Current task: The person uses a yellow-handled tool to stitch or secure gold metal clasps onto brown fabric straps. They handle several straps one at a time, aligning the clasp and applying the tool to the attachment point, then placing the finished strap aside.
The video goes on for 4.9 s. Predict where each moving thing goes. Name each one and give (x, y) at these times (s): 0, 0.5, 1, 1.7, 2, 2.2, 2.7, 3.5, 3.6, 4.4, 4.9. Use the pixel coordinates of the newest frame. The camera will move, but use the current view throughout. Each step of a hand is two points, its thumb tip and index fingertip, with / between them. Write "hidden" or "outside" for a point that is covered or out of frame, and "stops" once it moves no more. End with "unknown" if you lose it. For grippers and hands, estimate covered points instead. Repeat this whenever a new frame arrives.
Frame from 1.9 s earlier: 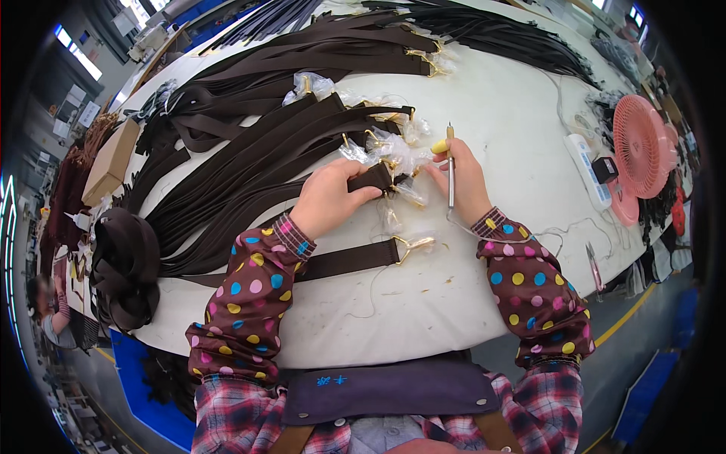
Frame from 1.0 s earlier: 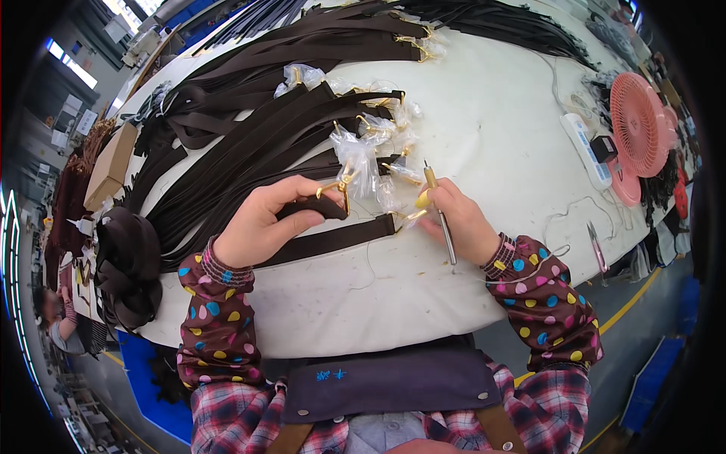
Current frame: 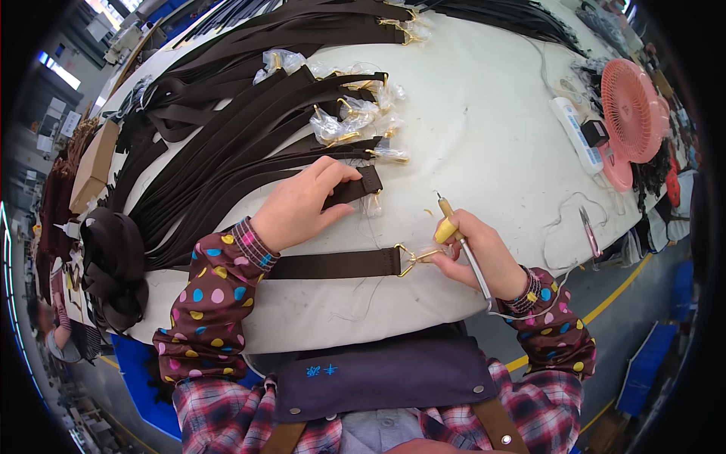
corded metal pen tool with yellow grip: (465, 247) (464, 263) (462, 227) (453, 205) (382, 145) (381, 138) (397, 141) (407, 195) (406, 196) (394, 200) (405, 193)
brown fabric strap with gold clasp: (272, 207) (258, 216) (280, 187) (246, 189) stops
brown fabric strap with gold clasp: (297, 267) (285, 278) (306, 253) (281, 251) (275, 244) (275, 244) (275, 244) (258, 248) (258, 250) (254, 240) (260, 240)
left hand: (339, 203)/(353, 171) (329, 230)/(339, 227) (368, 155)/(371, 129) (273, 196)/(246, 145) (232, 194)/(213, 166) (224, 200)/(211, 180) (199, 209)/(191, 182) (356, 227)/(356, 205) (357, 231)/(357, 210) (360, 224)/(354, 201) (362, 225)/(353, 212)
right hand: (435, 261)/(442, 239) (433, 272)/(440, 251) (437, 234)/(443, 216) (431, 209)/(437, 191) (364, 160)/(372, 130) (372, 149)/(373, 119) (377, 151)/(382, 124) (386, 202)/(388, 183) (385, 200)/(388, 181) (373, 194)/(378, 182) (381, 194)/(385, 176)

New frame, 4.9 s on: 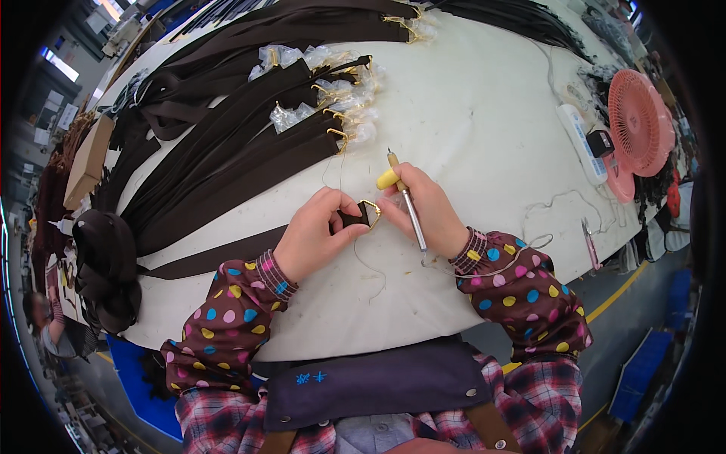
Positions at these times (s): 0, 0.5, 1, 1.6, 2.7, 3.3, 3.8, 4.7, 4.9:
left hand: (362, 233)/(353, 218) (372, 235)/(365, 216) (357, 214)/(350, 212) (276, 194)/(271, 175) (354, 225)/(347, 219) stops
right hand: (383, 201)/(387, 183) (390, 204)/(394, 194) (389, 193)/(395, 178) (391, 193)/(395, 174) (375, 209)/(390, 200) (374, 210)/(389, 203) stops

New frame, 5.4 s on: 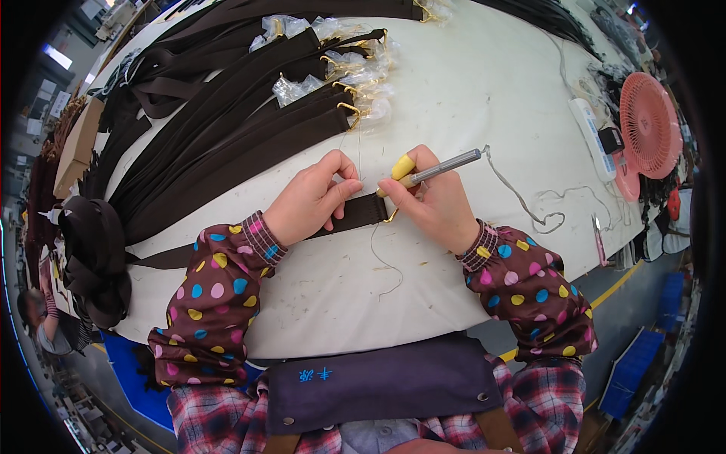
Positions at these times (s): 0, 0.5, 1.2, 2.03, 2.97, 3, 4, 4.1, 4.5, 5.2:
corded metal pen tool with yellow grip: (431, 173) (429, 171) (438, 164) (425, 172) (453, 179) (451, 179) (429, 190) (428, 190) (427, 190) (435, 183)
left hand: (358, 185)/(350, 185) (359, 184)/(350, 185) (354, 184)/(347, 177) (356, 194)/(353, 187) (348, 221)/(339, 202) (351, 223)/(343, 204) (357, 211)/(350, 210) (357, 211)/(350, 210) (357, 211)/(350, 210) (366, 213)/(367, 205)
right hand: (383, 184)/(402, 177) (380, 184)/(401, 176) (384, 176)/(400, 173) (379, 186)/(395, 177) (399, 182)/(414, 177) (397, 186)/(411, 180) (382, 201)/(399, 196) (382, 201)/(398, 196) (380, 201)/(399, 195) (387, 194)/(404, 192)

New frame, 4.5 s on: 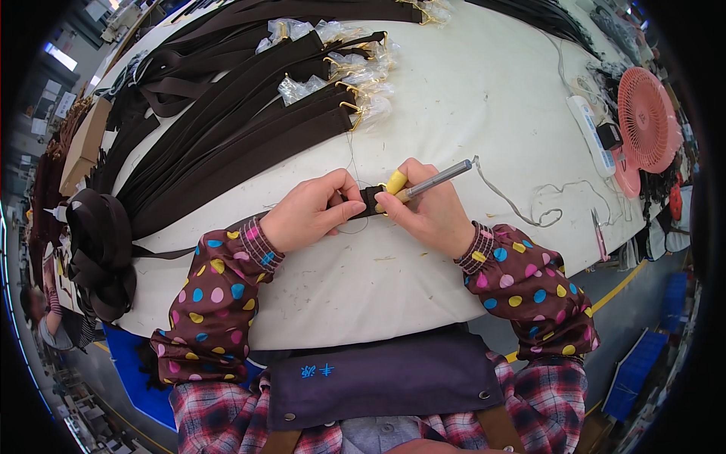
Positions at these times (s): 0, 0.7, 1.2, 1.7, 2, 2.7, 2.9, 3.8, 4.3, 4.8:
corded metal pen tool with yellow grip: (425, 185) (433, 178) (431, 179) (429, 180) (430, 171) (424, 172) (427, 171) (427, 167) (441, 177) (420, 196)
brown fabric strap with gold clasp: (252, 224) (258, 231) (257, 230) (256, 231) (257, 231) (259, 231) (260, 230) (261, 231) (262, 227) (257, 241)
left hand: (358, 206)/(351, 206) (367, 208)/(368, 200) (369, 202)/(368, 199) (369, 197)/(367, 193) (363, 182)/(356, 182) (364, 184)/(358, 183) (361, 185)/(355, 181) (363, 189)/(354, 186) (364, 220)/(350, 186) (358, 232)/(365, 213)
right hand: (380, 196)/(398, 190) (386, 189)/(404, 187) (387, 190)/(404, 187) (386, 189)/(402, 186) (382, 181)/(400, 176) (378, 181)/(398, 175) (380, 178)/(400, 175) (380, 175)/(401, 172) (397, 170)/(401, 157) (393, 185)/(392, 171)

